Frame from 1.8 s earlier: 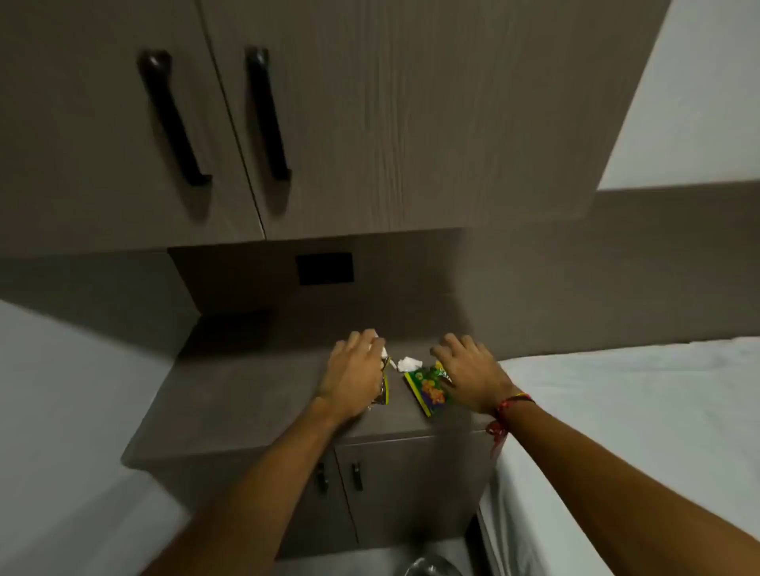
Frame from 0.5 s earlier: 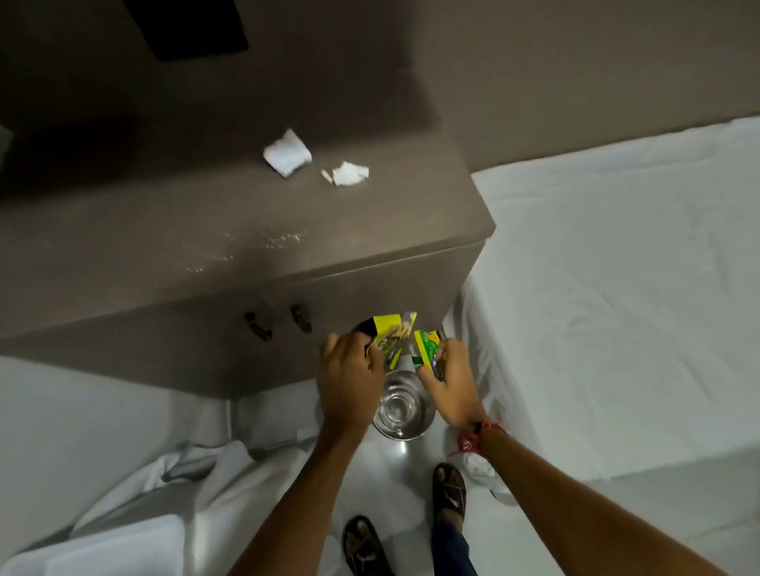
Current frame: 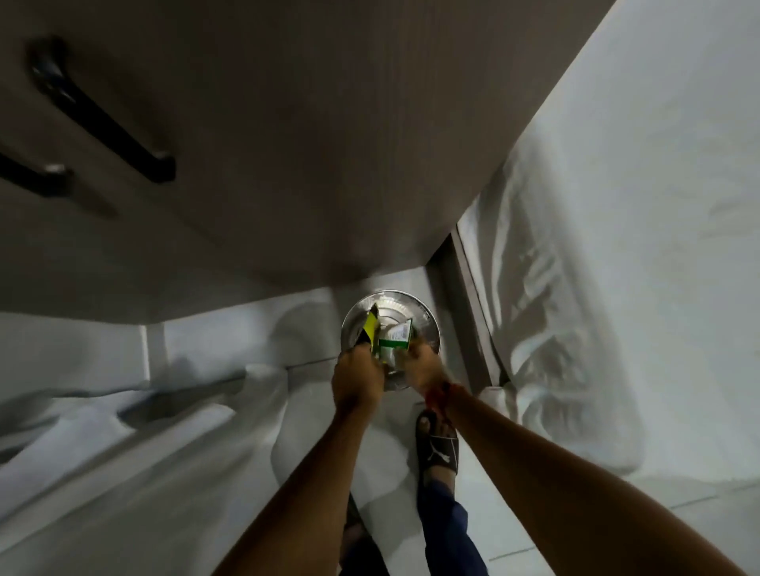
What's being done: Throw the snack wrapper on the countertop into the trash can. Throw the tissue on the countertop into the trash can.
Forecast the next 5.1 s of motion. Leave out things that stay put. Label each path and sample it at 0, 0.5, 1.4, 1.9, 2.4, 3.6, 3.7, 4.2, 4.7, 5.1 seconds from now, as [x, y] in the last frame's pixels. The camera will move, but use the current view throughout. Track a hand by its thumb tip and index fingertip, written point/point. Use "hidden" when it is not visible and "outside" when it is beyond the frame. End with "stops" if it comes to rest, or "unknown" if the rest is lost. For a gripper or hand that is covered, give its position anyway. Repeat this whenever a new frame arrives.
folded white tissue: hidden hidden hidden hidden [381, 346] hidden hidden [341, 355] stops
crumpled white tissue: hidden hidden outside hidden [416, 346] hidden hidden hidden hidden hidden
left hand: [371, 355]/[374, 353] [322, 209]/[340, 191] unknown
right hand: [397, 351]/[400, 349] [353, 206]/[360, 209] unknown

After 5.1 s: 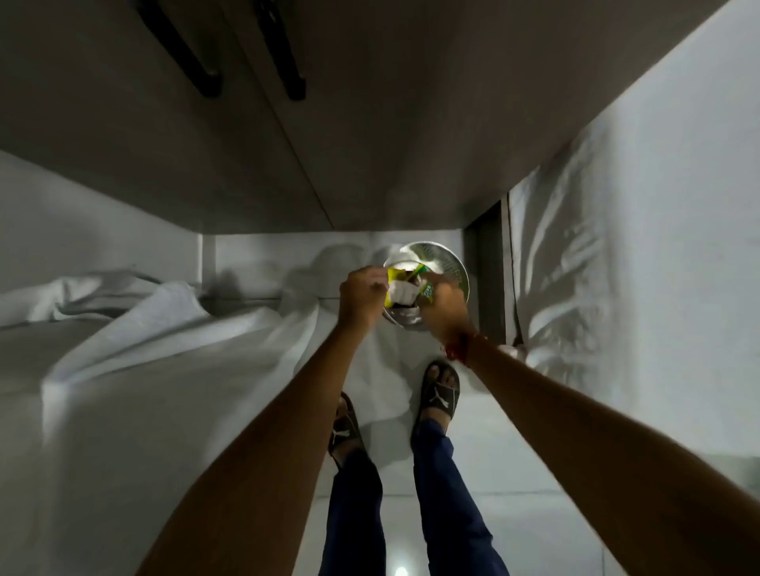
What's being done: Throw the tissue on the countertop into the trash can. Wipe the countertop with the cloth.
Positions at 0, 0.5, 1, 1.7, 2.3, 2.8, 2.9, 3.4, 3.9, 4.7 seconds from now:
green cloth: hidden outside outside [293, 266] [349, 310] [321, 99] hidden hidden hidden outside
round metal trash can: [425, 283] [425, 283] [425, 283] [425, 283] [418, 277] [409, 284] [412, 271] [417, 179] [431, 136] [425, 146]
left hand: [380, 291]/[389, 282] outside outside [302, 301]/[297, 230] [329, 336]/[335, 302] [261, 225]/[271, 58] unknown
right hand: [422, 301]/[423, 285] [14, 338]/outside outside [365, 307]/[367, 253] [428, 336]/[418, 326] [480, 336]/[494, 351] [491, 328]/[510, 343] [558, 263]/[574, 291] [560, 218]/[577, 235] [575, 226]/[562, 245]

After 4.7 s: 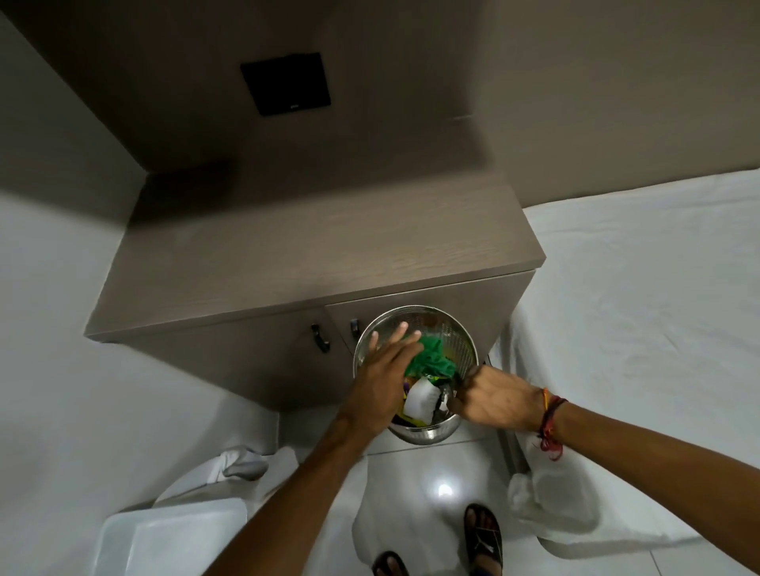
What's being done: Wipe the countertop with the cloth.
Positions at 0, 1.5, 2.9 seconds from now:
green cloth: [427, 357] [353, 408] outside
round metal trash can: [416, 372] [413, 424] [376, 498]
left hand: [396, 369]/[421, 337] [350, 415]/[346, 412] outside
right hand: [471, 396]/[469, 403] [438, 453]/[433, 450] outside

